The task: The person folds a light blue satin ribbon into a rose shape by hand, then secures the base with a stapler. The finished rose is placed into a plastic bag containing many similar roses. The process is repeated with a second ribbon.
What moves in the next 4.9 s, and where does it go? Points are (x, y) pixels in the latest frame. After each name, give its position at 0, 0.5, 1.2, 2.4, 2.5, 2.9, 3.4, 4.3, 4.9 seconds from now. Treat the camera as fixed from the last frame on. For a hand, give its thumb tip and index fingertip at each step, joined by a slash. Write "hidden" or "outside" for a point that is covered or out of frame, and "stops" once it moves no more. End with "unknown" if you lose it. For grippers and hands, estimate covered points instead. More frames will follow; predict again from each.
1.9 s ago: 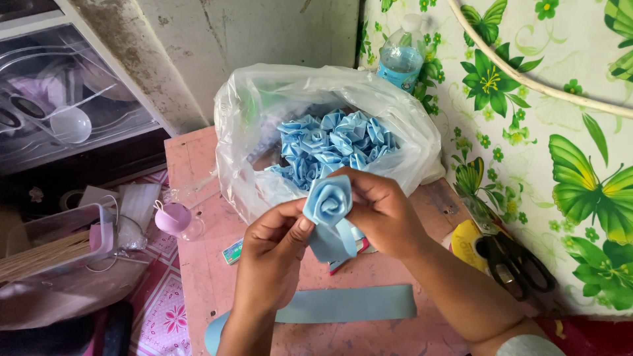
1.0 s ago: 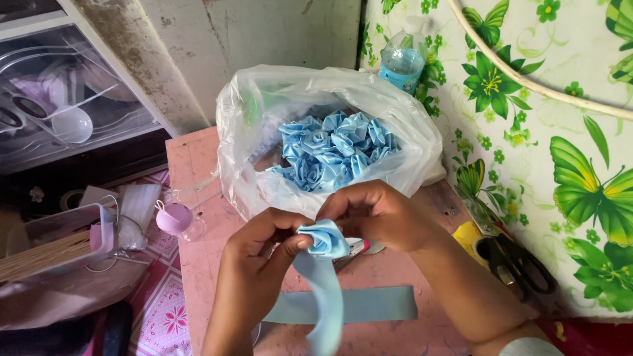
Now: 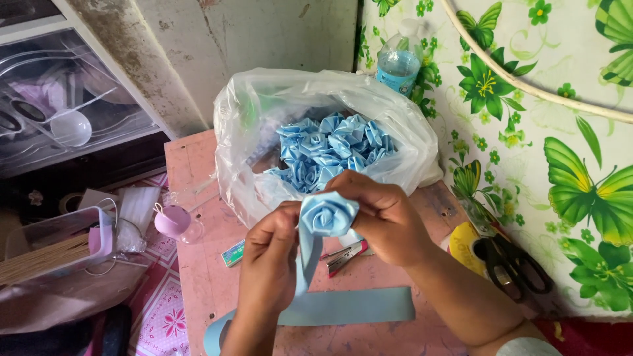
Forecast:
light blue satin ribbon rose: (327, 216) (333, 199) (321, 219) (319, 236) (321, 241) (322, 245) (321, 246) (329, 225) (328, 206)
left hand: (292, 219)/(316, 218) (304, 235)/(319, 205) (291, 227)/(307, 221) (302, 234)/(299, 230) (303, 237)/(301, 231) (304, 238)/(305, 236) (307, 241)/(294, 222) (302, 228)/(303, 236) (305, 236)/(309, 215)
right hand: (333, 210)/(324, 207) (340, 200)/(337, 196) (334, 219)/(332, 207) (347, 208)/(323, 190) (343, 210)/(319, 205) (333, 234)/(323, 229) (331, 232)/(314, 228) (326, 219)/(326, 225) (339, 201)/(328, 199)

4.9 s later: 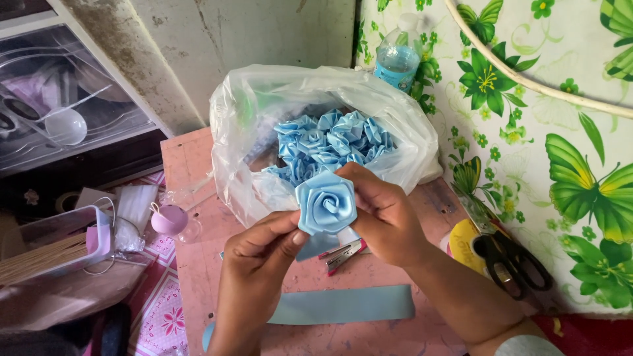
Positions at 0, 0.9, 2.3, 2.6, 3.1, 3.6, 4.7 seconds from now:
light blue satin ribbon rose: (326, 205) (322, 220) (335, 224) (331, 227) (338, 215) (338, 218) (331, 217)
left hand: (303, 236)/(307, 214) (304, 229)/(304, 208) (299, 235)/(301, 221) (289, 230)/(300, 227) (308, 243)/(316, 220) (317, 245)/(315, 228) (328, 244)/(298, 233)
right hand: (338, 200)/(326, 198) (327, 226)/(332, 212) (337, 219)/(314, 198) (330, 220)/(305, 209) (341, 214)/(323, 199) (344, 217)/(331, 205) (332, 222)/(348, 233)

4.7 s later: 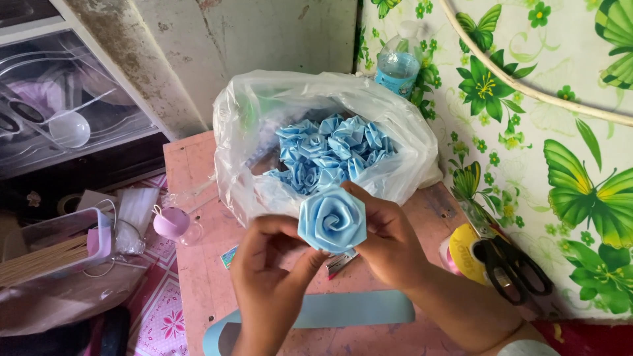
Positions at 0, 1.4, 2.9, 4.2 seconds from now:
light blue satin ribbon rose: (332, 221) (314, 219) (309, 237) (309, 251)
left hand: (329, 247)/(300, 236) (312, 232)/(299, 233) (309, 234)/(295, 237) (316, 266)/(313, 240)
right hand: (333, 225)/(348, 237) (324, 251)/(328, 216) (333, 239)/(323, 235) (326, 246)/(324, 243)

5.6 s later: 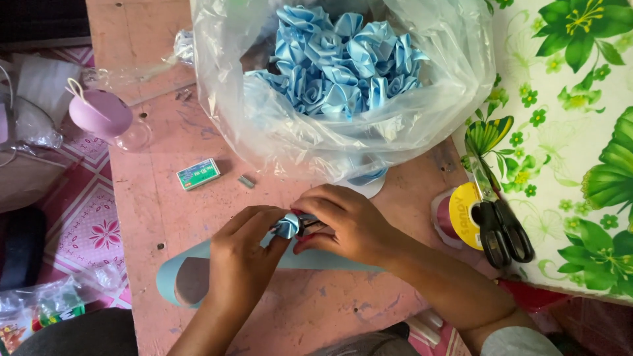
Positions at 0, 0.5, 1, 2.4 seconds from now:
small pink and metal stapler: (311, 227) (313, 230) (315, 234) (313, 215)
right hand: (293, 248)/(293, 208) (303, 227)/(294, 213) (295, 246)/(298, 225) (302, 245)/(289, 202)

